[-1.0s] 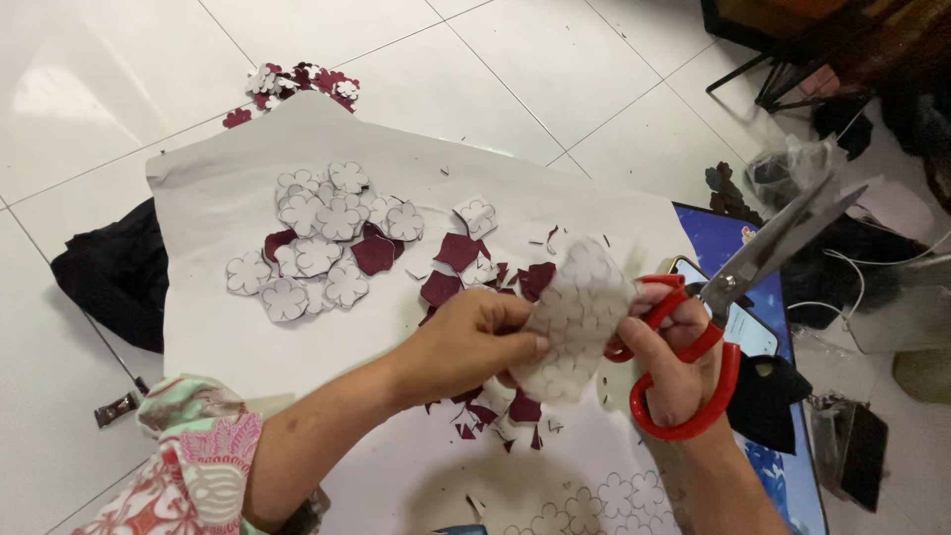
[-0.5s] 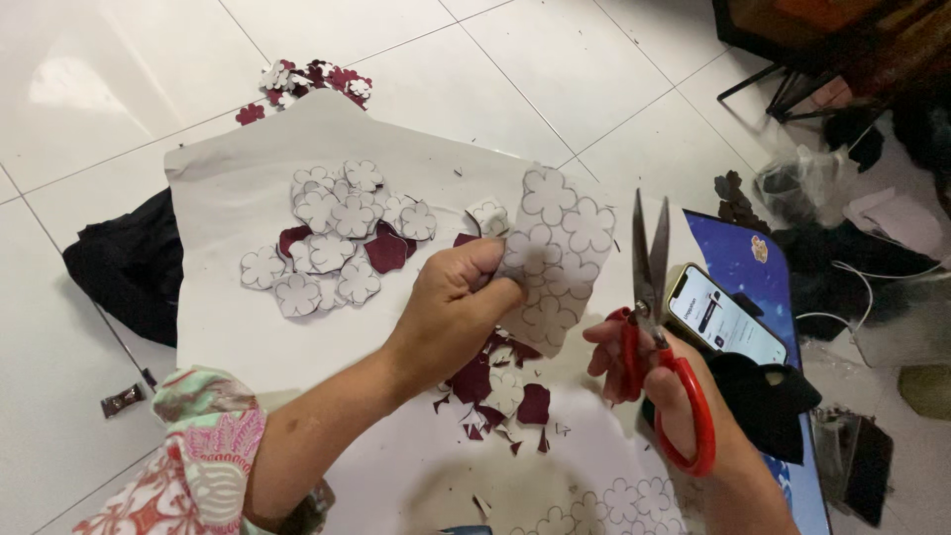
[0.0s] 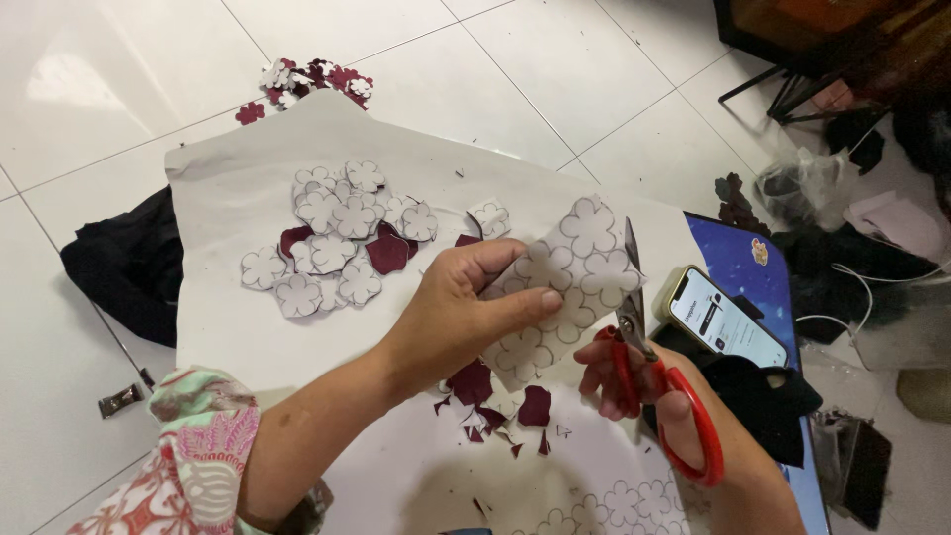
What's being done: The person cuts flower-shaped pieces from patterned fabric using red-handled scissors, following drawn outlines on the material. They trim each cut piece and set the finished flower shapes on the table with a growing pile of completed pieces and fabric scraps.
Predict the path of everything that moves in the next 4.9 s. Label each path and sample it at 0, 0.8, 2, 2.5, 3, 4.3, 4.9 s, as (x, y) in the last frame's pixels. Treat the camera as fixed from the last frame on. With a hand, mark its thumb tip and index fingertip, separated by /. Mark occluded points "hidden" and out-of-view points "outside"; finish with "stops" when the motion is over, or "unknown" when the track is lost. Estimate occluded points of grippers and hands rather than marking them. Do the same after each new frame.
red-handled scissors: (635, 339) (608, 371) (601, 369) (603, 372) (596, 368) stops
fabric piece with drawn flower outlines: (562, 287) (549, 283) (537, 286) (535, 294) (537, 303) (540, 310) (548, 316)
left hand: (552, 303)/(565, 282) (532, 299)/(550, 242) (550, 303)/(555, 221) (558, 303)/(559, 214) (556, 310)/(560, 220) (547, 297)/(549, 225) (556, 302)/(557, 232)
right hand: (689, 383)/(586, 361) (661, 432)/(592, 384) (644, 400)/(580, 410) (681, 422)/(580, 411) (678, 421)/(572, 413) (679, 414)/(561, 408) (679, 428)/(577, 412)

